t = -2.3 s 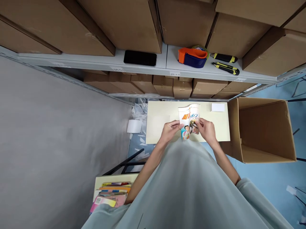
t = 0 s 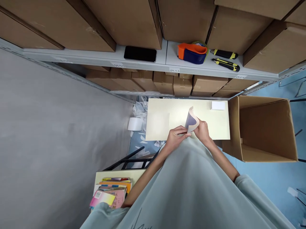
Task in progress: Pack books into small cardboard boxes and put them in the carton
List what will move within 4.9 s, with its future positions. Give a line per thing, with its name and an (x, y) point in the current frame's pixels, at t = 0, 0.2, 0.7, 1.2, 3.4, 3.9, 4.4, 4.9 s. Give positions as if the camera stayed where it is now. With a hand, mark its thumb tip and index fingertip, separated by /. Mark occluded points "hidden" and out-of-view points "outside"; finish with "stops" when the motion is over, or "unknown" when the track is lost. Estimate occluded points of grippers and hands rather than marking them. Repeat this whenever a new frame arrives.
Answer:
small paperback book with colorful cover: (192, 121) (184, 118) (180, 121) (178, 116) (177, 122) (178, 123) (175, 124) (176, 126)
left hand: (192, 134)/(191, 133) (178, 127)/(178, 127) (177, 123)/(176, 119) (182, 123)/(182, 122) (183, 126)/(175, 120) (168, 124)/(169, 126) (165, 124)/(164, 130) (179, 128)/(175, 122)
right hand: (193, 124)/(189, 121) (190, 118)/(188, 120) (185, 124)/(185, 124) (180, 128)/(179, 122) (174, 136)/(178, 120) (183, 127)/(180, 121) (181, 126)/(178, 122) (178, 129)/(176, 123)

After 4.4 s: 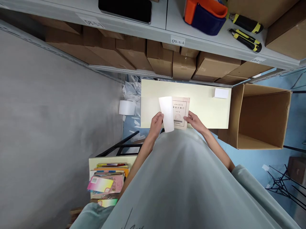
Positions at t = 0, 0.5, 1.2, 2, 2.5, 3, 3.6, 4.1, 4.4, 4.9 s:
small paperback book with colorful cover: (176, 114) (177, 115) (157, 118) (155, 116) (165, 114) (177, 111) (178, 115) stops
small red-edged label tag: (163, 107) (163, 107) (163, 107) (163, 110) (179, 115) (194, 118) (196, 118) (187, 111) (183, 112) (177, 113)
left hand: (164, 113)/(163, 120) (180, 118)/(175, 110) (160, 123)/(156, 112) (158, 121)/(153, 111) (170, 119)/(163, 110) (182, 119)/(174, 109) (183, 119)/(174, 112) (174, 119)/(173, 115) stops
right hand: (183, 117)/(179, 111) (179, 119)/(176, 112) (167, 113)/(166, 112) (165, 110)/(165, 111) (179, 116)/(180, 116) (195, 118)/(195, 117) (197, 118)/(197, 119) (188, 111)/(188, 112) (184, 113)/(184, 113) (178, 113)/(177, 114)

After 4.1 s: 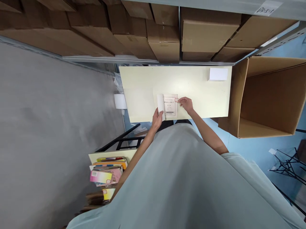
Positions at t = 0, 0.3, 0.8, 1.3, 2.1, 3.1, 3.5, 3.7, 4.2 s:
small paperback book with colorful cover: (169, 106) (168, 106) (169, 106) (169, 106) (161, 101) (133, 83) stops
small red-edged label tag: (177, 100) (173, 102) (166, 104) hidden hidden hidden hidden hidden hidden
translucent white foam wrap sheet: (141, 104) (141, 104) (141, 104) (141, 104) (141, 104) (141, 104) (143, 108) (141, 109) (147, 112)
left hand: (163, 111)/(162, 107) (162, 110)/(163, 107) (162, 111)/(163, 107) (171, 110)/(164, 106) (152, 101)/(154, 102) (118, 89)/(119, 85) (125, 108)/(126, 108) (124, 108)/(126, 109) (129, 118)/(130, 119)
right hand: (178, 100)/(179, 101) (175, 102)/(175, 103) (167, 104)/(166, 104) (183, 106)/(181, 108) (167, 106)/(168, 103) (143, 86)/(145, 85) (151, 103)/(153, 104) (149, 105)/(149, 106) (162, 112)/(161, 113)

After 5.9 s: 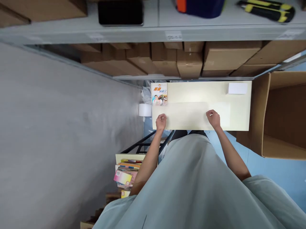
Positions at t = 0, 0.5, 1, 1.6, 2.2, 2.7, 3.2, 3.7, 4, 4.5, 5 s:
small paperback book with colorful cover: (159, 94) (159, 94) (159, 94) (159, 94) (159, 94) (159, 94) (170, 87) (214, 112) (227, 116) stops
translucent white foam wrap sheet: (189, 115) (180, 116) (181, 114) (194, 115) (192, 116) stops
left hand: (165, 116)/(165, 115) (152, 117)/(152, 116) (153, 117)/(153, 117) (170, 118)/(169, 118) (176, 118)/(173, 117) (154, 100)/(151, 97) (162, 90)/(162, 89) (210, 114)/(205, 116) (220, 118)/(219, 119) stops
right hand: (207, 113)/(207, 114) (199, 115)/(204, 114) (204, 113)/(205, 114) (216, 113)/(217, 114) (208, 116)/(209, 116) (162, 100)/(165, 99) (168, 94)/(173, 92) (223, 112)/(221, 111) (234, 116)/(233, 115) (235, 115)/(233, 115) (237, 114)/(235, 115)

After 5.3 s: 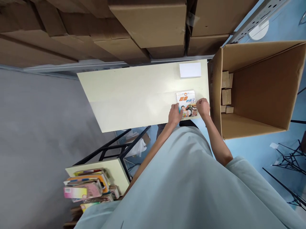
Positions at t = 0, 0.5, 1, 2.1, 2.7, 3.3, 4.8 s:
small paperback book with colorful cover: (187, 104) (187, 104) (177, 106) (176, 104) (177, 105) (177, 105) (152, 110)
translucent white foam wrap sheet: (146, 109) (148, 109) (143, 111) (142, 111) (142, 111) (142, 111) (120, 116)
left hand: (181, 110)/(180, 104) (184, 114)/(183, 106) (177, 105)/(178, 104) (172, 107)/(171, 103) stops
right hand: (199, 101)/(198, 103) (197, 102)/(196, 103) (178, 105)/(181, 103) (184, 104)/(186, 103) (183, 105)/(186, 102) (182, 105)/(185, 105) (155, 114)/(158, 110)

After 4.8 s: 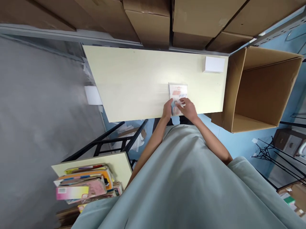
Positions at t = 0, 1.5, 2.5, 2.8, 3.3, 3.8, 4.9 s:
small paperback book with colorful cover: (178, 99) (200, 99) (180, 101) (181, 103) (184, 108) stops
translucent white foam wrap sheet: (146, 102) (170, 103) (150, 105) (149, 107) (154, 115) stops
right hand: (177, 104)/(179, 101) (203, 102)/(205, 103) (185, 105)/(188, 101) (184, 103)/(188, 96) (209, 50)/(214, 37) outside outside

